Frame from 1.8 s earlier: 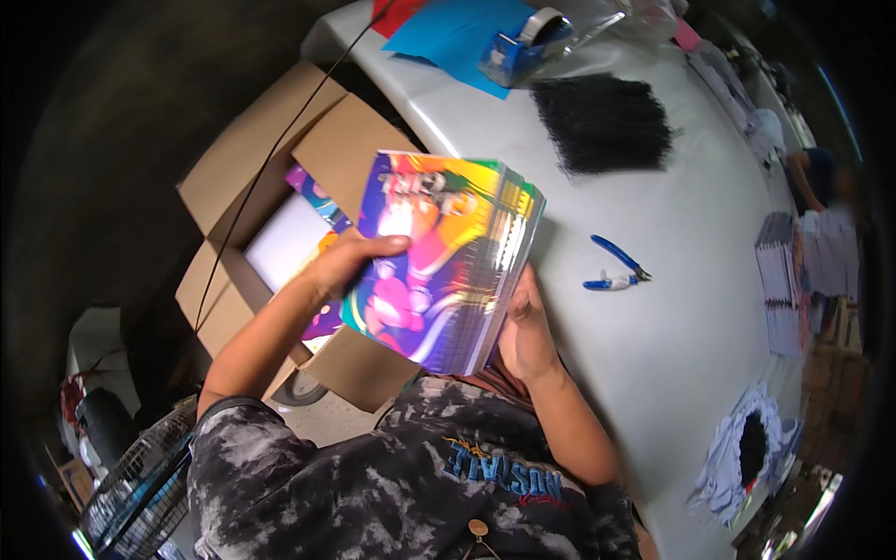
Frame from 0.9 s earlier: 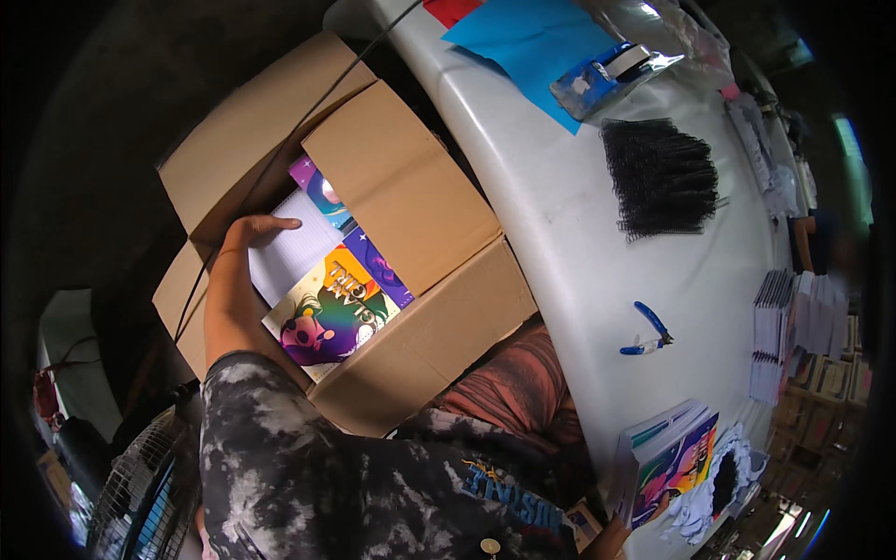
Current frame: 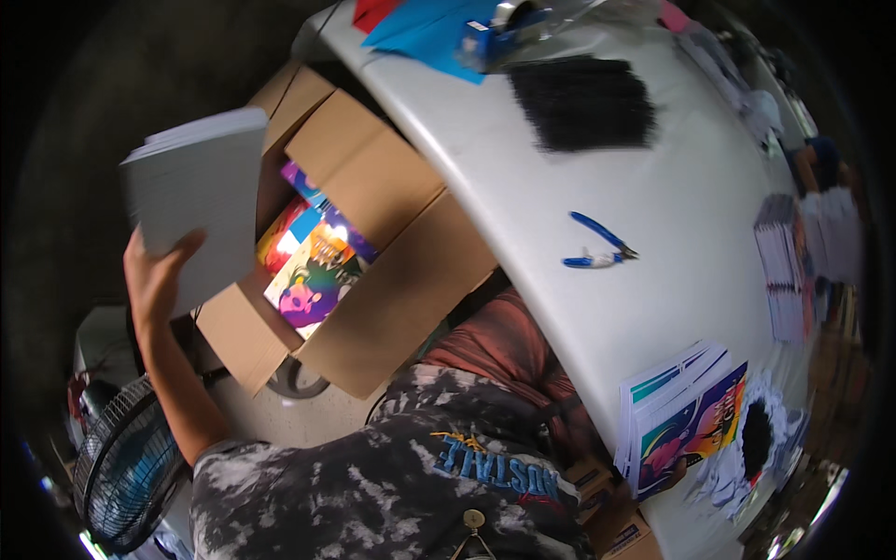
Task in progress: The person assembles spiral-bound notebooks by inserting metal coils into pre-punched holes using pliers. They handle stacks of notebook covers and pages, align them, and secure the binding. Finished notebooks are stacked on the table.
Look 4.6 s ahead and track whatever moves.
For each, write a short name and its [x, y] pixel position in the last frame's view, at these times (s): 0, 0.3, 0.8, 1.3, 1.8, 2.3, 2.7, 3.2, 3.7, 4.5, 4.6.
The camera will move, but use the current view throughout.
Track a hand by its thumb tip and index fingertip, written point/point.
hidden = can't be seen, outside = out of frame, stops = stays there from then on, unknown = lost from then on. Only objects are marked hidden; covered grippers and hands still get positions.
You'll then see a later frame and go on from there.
stack of colorful-cover notebooks: [682, 417] [723, 453] [820, 360] [750, 276] [727, 262] stops
stack of white lined notebook pages: [196, 203] [618, 226] [670, 276] [668, 267] stops
blue-handled pliers: [603, 246] [603, 246] [603, 246] [603, 246] [603, 246] [608, 251] [758, 249] [732, 267] stops
notebook with blue-pink back cover: hidden hidden [844, 405] [818, 322] [813, 343] [813, 343] [813, 343] [794, 340] [846, 409] [703, 393] [692, 389]
left hand: [196, 234]/[180, 211] [598, 231]/[579, 196] [701, 197]/[675, 220] [711, 215]/[688, 204] [724, 203]/[695, 160] [572, 248]/[590, 222] [743, 258]/[756, 229] [697, 270]/[718, 265] [813, 249]/[818, 232] [593, 305]/[617, 283] [588, 303]/[611, 284]
right hand: [673, 466]/[685, 447] [704, 504]/[706, 478] [798, 375]/[801, 334] [748, 281]/[730, 266] [694, 318]/[706, 303] [659, 294]/[703, 285] [663, 298]/[715, 291] [674, 301]/[723, 301] [703, 303]/[741, 308] [656, 377]/[667, 373] [642, 378]/[654, 371]

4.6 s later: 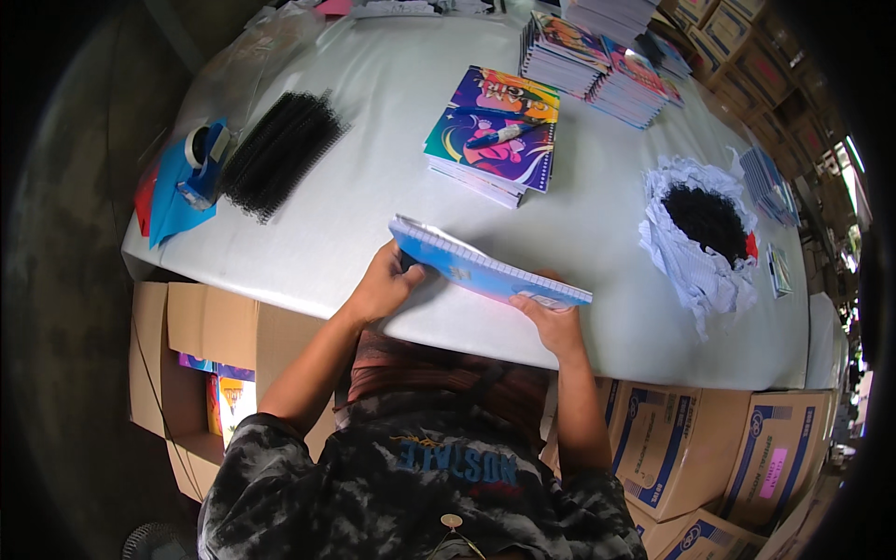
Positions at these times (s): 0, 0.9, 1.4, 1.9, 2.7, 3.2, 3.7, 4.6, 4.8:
black spiral coil: hidden [307, 153] [364, 193] [440, 268] [377, 207] [401, 214] [334, 253] [408, 221] [392, 219]
left hand: [422, 272]/[432, 242] [323, 152]/[315, 149] [405, 216]/[411, 196] [428, 261]/[437, 243] [387, 225]/[387, 222] [398, 202]/[391, 225] [397, 196]/[392, 208] [392, 234]/[401, 214] [393, 226]/[401, 195]
right hand: [516, 294]/[526, 279] [538, 277]/[537, 255] [536, 281]/[534, 258] [532, 286]/[524, 265] [544, 275]/[541, 255] [538, 283]/[537, 263] [534, 290]/[530, 272] [520, 292]/[513, 269] [510, 299]/[506, 276]

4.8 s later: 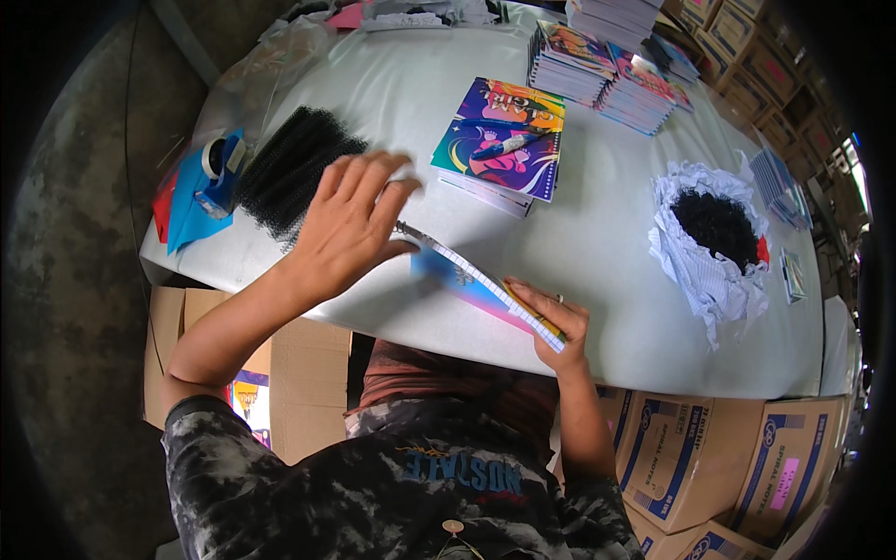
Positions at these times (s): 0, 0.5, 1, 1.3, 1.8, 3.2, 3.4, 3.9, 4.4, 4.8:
notebook with blue-pink back cover: [483, 287] [478, 289] [452, 304] [458, 297] [451, 304] [453, 306] [456, 316] [452, 310] [460, 306] [465, 301]
black spiral coil: [402, 228] [400, 232] [344, 259] [365, 226] [395, 260] [389, 249] [338, 233] [359, 239] [335, 216] [425, 263]
left hand: [403, 236]/[410, 206] [410, 251]/[406, 194] [415, 304]/[359, 227] [411, 312]/[340, 224] [415, 248]/[373, 235] [430, 266]/[386, 216] [426, 343]/[400, 254] [418, 311]/[411, 258] [418, 284]/[425, 261] [413, 274]/[418, 256]
right hand: [519, 308]/[514, 285] [512, 314]/[512, 288] [487, 331]/[487, 307] [484, 328]/[487, 301] [485, 321]/[477, 300] [485, 324]/[479, 298] [488, 330]/[484, 306] [490, 325]/[482, 300] [493, 322]/[482, 295] [490, 315]/[483, 290]

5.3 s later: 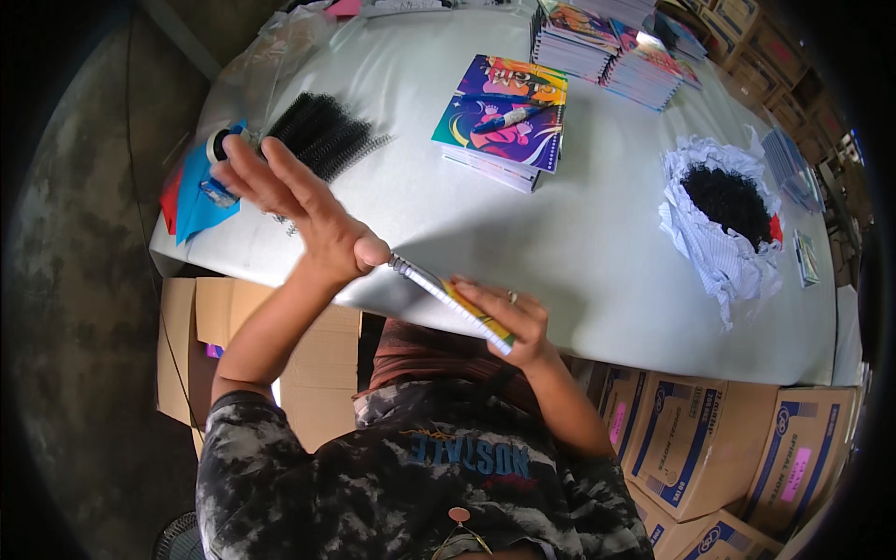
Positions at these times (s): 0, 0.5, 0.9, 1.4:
notebook with blue-pink back cover: [442, 295] [424, 270] [448, 292] [503, 254]
black spiral coil: [396, 262] [364, 232] [349, 224] [487, 187]
left hand: [432, 299]/[378, 203] [455, 353]/[449, 290] [471, 349]/[470, 291] [517, 374]/[509, 270]
right hand: [477, 303]/[466, 279] [469, 305]/[465, 272] [464, 308]/[458, 266] [484, 331]/[487, 268]

